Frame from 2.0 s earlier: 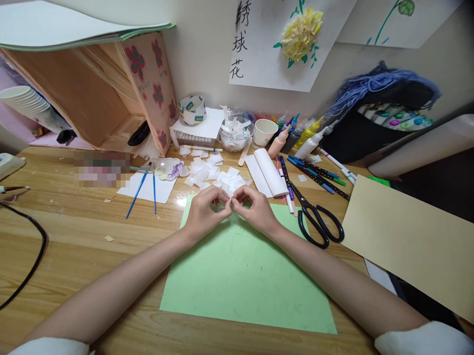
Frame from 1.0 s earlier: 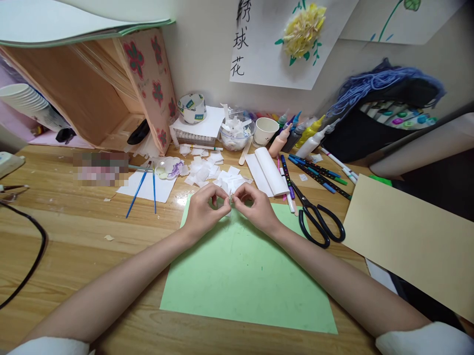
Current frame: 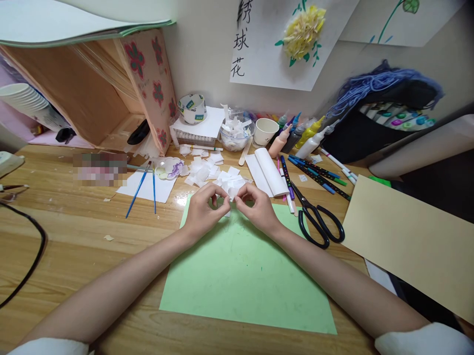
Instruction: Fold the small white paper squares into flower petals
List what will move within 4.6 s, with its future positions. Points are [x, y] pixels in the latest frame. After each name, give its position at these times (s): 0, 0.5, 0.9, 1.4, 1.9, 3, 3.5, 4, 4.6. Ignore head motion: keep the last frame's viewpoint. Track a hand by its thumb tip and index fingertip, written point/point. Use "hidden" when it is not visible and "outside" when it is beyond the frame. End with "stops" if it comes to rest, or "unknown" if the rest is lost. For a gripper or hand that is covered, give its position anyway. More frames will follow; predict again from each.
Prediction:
left hand: [227, 199]/[227, 200] [228, 199]/[226, 200] [227, 195]/[224, 200] [229, 199]/[227, 201] [228, 197]/[225, 203] [231, 200]/[223, 211] [226, 194]/[224, 206] [229, 199]/[224, 212] [223, 192]/[220, 207]
right hand: [235, 198]/[239, 201] [236, 197]/[241, 201] [234, 202]/[238, 205] [235, 197]/[239, 205] [243, 195]/[246, 205] [235, 201]/[242, 211] [238, 195]/[241, 204] [237, 193]/[245, 207] [246, 185]/[246, 200]

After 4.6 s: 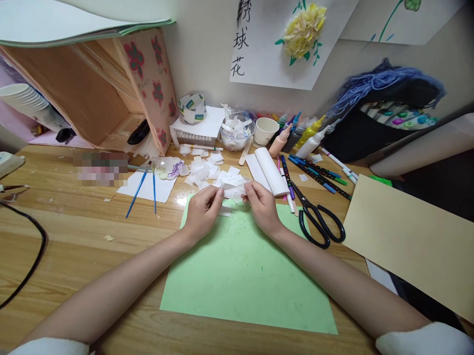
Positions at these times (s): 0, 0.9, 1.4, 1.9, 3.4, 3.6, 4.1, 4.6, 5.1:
left hand: [223, 191]/[220, 207] [229, 193]/[236, 199] [230, 195]/[238, 196] [199, 182]/[197, 167] [227, 198]/[227, 198] [228, 195]/[227, 193] [228, 191]/[228, 194] [231, 193]/[228, 191] [230, 192]/[230, 199]
right hand: [246, 184]/[246, 199] [247, 185]/[243, 190] [235, 194]/[236, 192] [238, 191]/[238, 191] [234, 196]/[233, 196] [234, 196]/[232, 197] [239, 192]/[236, 195] [236, 190]/[237, 193] [235, 191]/[235, 193]

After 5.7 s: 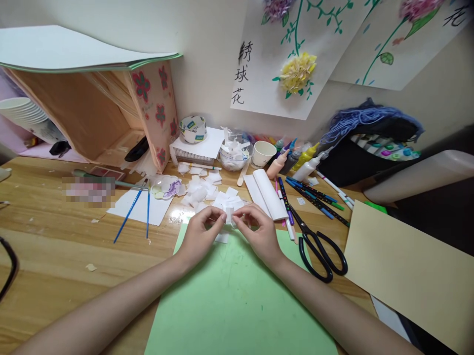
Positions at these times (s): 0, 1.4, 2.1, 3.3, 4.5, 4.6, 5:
small white paper square: [229, 216] [231, 226] [231, 226] [232, 222] [233, 219] [235, 218] [251, 206]
left hand: [226, 216]/[226, 220] [230, 223]/[228, 224] [230, 225]/[228, 226] stops
right hand: [235, 218]/[234, 215] [233, 223]/[230, 225] [232, 223]/[231, 227] [236, 218]/[236, 221] [240, 213]/[239, 219] [242, 212]/[242, 218] [255, 206]/[254, 212]

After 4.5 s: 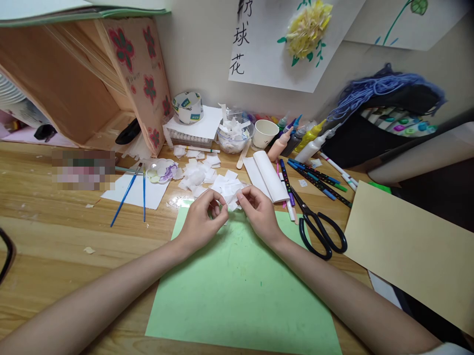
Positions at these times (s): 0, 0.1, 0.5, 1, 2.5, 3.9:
small white paper square: [232, 201] [233, 200] [250, 188] [229, 200] [226, 204] [228, 206]
left hand: [225, 208]/[224, 207] [224, 208]/[224, 208] [225, 209]/[224, 210] [229, 205]/[226, 202] [221, 197]/[220, 199] [215, 197]/[216, 198]
right hand: [238, 194]/[238, 201] [240, 193]/[241, 199] [255, 186]/[254, 193] [235, 198]/[235, 203] [228, 204]/[230, 208] [232, 204]/[233, 207]

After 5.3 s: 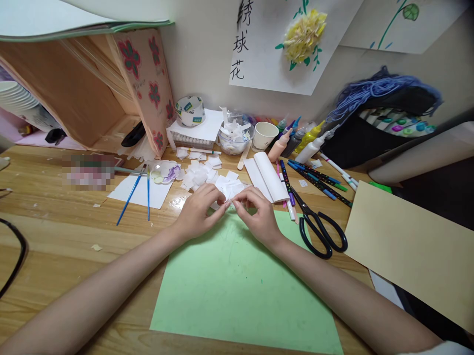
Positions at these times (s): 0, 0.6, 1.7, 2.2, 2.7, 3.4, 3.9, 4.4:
small white paper square: [230, 202] [232, 202] [233, 204] [237, 202] [189, 180] hidden hidden hidden
left hand: [228, 204]/[223, 207] [227, 202]/[221, 205] [224, 201]/[218, 208] [228, 207]/[224, 210] [198, 177]/[192, 176] [209, 189]/[208, 193] [224, 204]/[223, 208] [221, 200]/[219, 207]
right hand: [233, 203]/[233, 205] [236, 200]/[237, 202] [241, 199]/[243, 204] [243, 195]/[243, 199] [229, 212]/[229, 210] [233, 208]/[232, 212] [235, 206]/[235, 209] [238, 204]/[238, 206]

